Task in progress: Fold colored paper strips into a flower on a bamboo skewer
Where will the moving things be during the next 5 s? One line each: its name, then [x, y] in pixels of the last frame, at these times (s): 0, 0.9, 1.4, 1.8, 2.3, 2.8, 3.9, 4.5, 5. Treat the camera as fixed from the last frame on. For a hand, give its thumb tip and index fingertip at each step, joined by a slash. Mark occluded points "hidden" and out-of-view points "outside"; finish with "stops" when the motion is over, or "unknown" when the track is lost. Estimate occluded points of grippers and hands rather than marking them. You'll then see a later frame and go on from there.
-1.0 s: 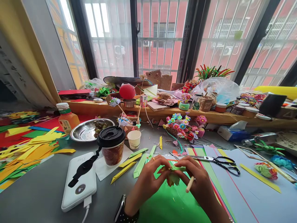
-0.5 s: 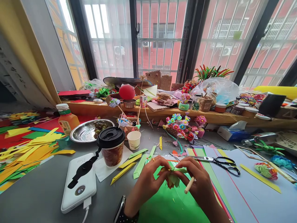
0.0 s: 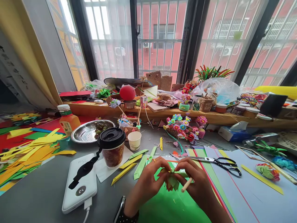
multicolored folded paper flower: [173, 179] [172, 190] [173, 192] [173, 192] [172, 189] [171, 183] [170, 170] [171, 167] [173, 167]
bamboo skewer: [188, 183] [185, 182] [186, 183] [188, 184] [184, 180] [184, 182] [188, 182] [188, 168] [188, 168]
left hand: [168, 173]/[170, 174] [171, 179]/[171, 178] [172, 180]/[172, 180] [171, 179]/[171, 178] [170, 178]/[170, 177] [171, 173]/[169, 168] [178, 177]/[173, 163] [176, 174]/[172, 160] [179, 185]/[167, 150]
right hand: [176, 173]/[176, 174] [175, 180]/[176, 180] [175, 182]/[177, 182] [175, 178]/[176, 182] [177, 179]/[175, 180] [177, 174]/[177, 176] [179, 169]/[173, 167] [181, 168]/[175, 162] [183, 166]/[177, 162]

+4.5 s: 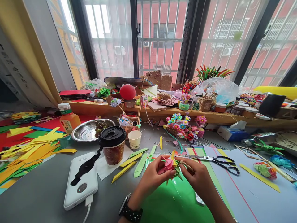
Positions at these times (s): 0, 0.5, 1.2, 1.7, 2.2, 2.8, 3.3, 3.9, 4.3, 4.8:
multicolored folded paper flower: [170, 165] [173, 165] [169, 162] [169, 161] [173, 154] [162, 154] [170, 159] [172, 158] stops
bamboo skewer: [187, 166] [187, 166] [184, 173] [189, 168] [190, 174] [184, 175] [187, 185] [193, 178] [194, 172] [195, 171]
left hand: [176, 172]/[172, 158] [179, 183]/[166, 148] [174, 171]/[170, 151] [172, 171]/[168, 151] [176, 174]/[172, 153] [168, 161]/[165, 152] [171, 166]/[173, 161] [172, 168]/[173, 160] [175, 172]/[174, 165] [176, 173]/[174, 166]
right hand: [181, 166]/[174, 160] [183, 164]/[176, 160] [181, 168]/[172, 155] [183, 163]/[178, 158] [177, 164]/[179, 167] [173, 168]/[172, 163] [176, 168]/[176, 168] [177, 167]/[177, 170] [178, 165]/[177, 169] [180, 163]/[179, 168]

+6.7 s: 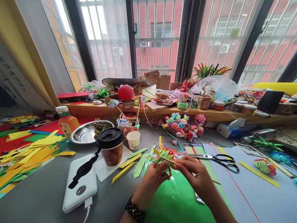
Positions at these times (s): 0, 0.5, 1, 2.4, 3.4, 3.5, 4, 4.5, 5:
multicolored folded paper flower: [166, 157] [168, 158] [169, 165] [169, 166] [169, 164] [170, 164] [172, 161] [166, 161] [166, 161]
bamboo skewer: [188, 170] [187, 169] [192, 171] [198, 185] [198, 182] [199, 183] [199, 178] [183, 171] [184, 170]
left hand: [166, 162]/[168, 163] [169, 162]/[170, 163] [166, 165]/[170, 164] [169, 171]/[173, 174] [168, 169]/[171, 173] [169, 169]/[172, 173] [170, 168]/[170, 156] [159, 154]/[167, 156] [161, 156]/[166, 157]
right hand: [176, 166]/[170, 164] [176, 164]/[174, 168] [173, 167]/[171, 169] [173, 172]/[172, 176] [172, 169]/[173, 174] [173, 170]/[173, 174] [175, 166]/[176, 170] [171, 168]/[171, 172] [172, 168]/[171, 172]

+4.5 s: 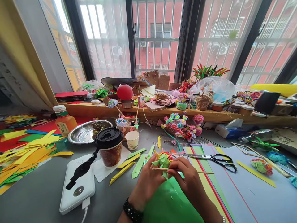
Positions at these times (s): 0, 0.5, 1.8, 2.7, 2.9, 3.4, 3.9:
bamboo skewer: [182, 171] [183, 170] [183, 169] [184, 170] [185, 171] [185, 164] [182, 173]
left hand: [158, 154]/[166, 157] [160, 157]/[166, 158] [161, 157]/[168, 157] [161, 158]/[167, 159] [161, 158]/[168, 159] [162, 159]/[167, 158] [158, 160]/[164, 154]
right hand: [170, 168]/[170, 172] [171, 168]/[170, 172] [172, 169]/[172, 173] [173, 170]/[173, 174] [174, 171]/[173, 174] [184, 165]/[183, 164] [173, 170]/[173, 171]

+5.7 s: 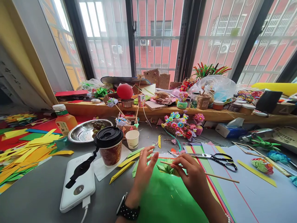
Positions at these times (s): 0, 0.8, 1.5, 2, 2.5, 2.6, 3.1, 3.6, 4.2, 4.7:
multicolored folded paper flower: [169, 169] [166, 170] [168, 167] [168, 166] [165, 161] [165, 161] [165, 161] [164, 161] [168, 166] [169, 168]
bamboo skewer: [199, 172] [197, 172] [197, 183] [198, 181] [188, 169] [186, 168] [185, 167] [177, 158] [177, 171] [178, 169]
left hand: [157, 152]/[156, 148] [165, 168]/[169, 170] [164, 168]/[169, 172] [166, 169]/[168, 171] [154, 150]/[163, 155] [159, 153]/[167, 158] [160, 155]/[169, 156] [158, 154]/[167, 155] [161, 163]/[167, 158] [163, 164]/[169, 160]
right hand: [174, 164]/[173, 167] [169, 167]/[171, 172] [169, 169]/[171, 174] [170, 168]/[170, 173] [170, 167]/[170, 171] [170, 168]/[170, 172] [172, 168]/[171, 172] [175, 170]/[173, 166] [170, 177]/[169, 155] [170, 175]/[170, 159]

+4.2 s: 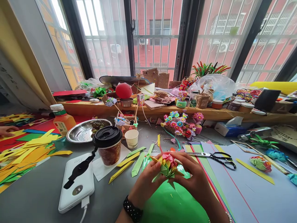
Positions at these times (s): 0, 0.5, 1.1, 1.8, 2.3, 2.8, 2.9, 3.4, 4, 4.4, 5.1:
multicolored folded paper flower: [168, 165] [168, 167] [167, 166] [164, 156] [162, 153] [161, 157] [162, 158] [174, 166] [173, 168] [173, 168] [171, 164]
bamboo skewer: [176, 170] [177, 168] [177, 168] [183, 162] [180, 163] [178, 164] [179, 163] [184, 163] [181, 166] [182, 166] [187, 172]
left hand: [160, 162]/[166, 157] [162, 164]/[168, 159] [162, 163]/[167, 162] [153, 149]/[160, 153] [166, 161]/[153, 142] [165, 159]/[161, 155] [167, 161]/[163, 158] [169, 166]/[170, 160] [168, 165]/[171, 165] [168, 164]/[170, 165] [165, 164]/[166, 166]
right hand: [169, 176]/[168, 154] [169, 174]/[169, 158] [168, 172]/[169, 159] [180, 159]/[176, 159] [177, 161]/[174, 161] [173, 165]/[169, 159] [173, 165]/[170, 155] [178, 161]/[176, 164] [177, 163]/[173, 164] [177, 164]/[172, 164] [171, 167]/[166, 163]

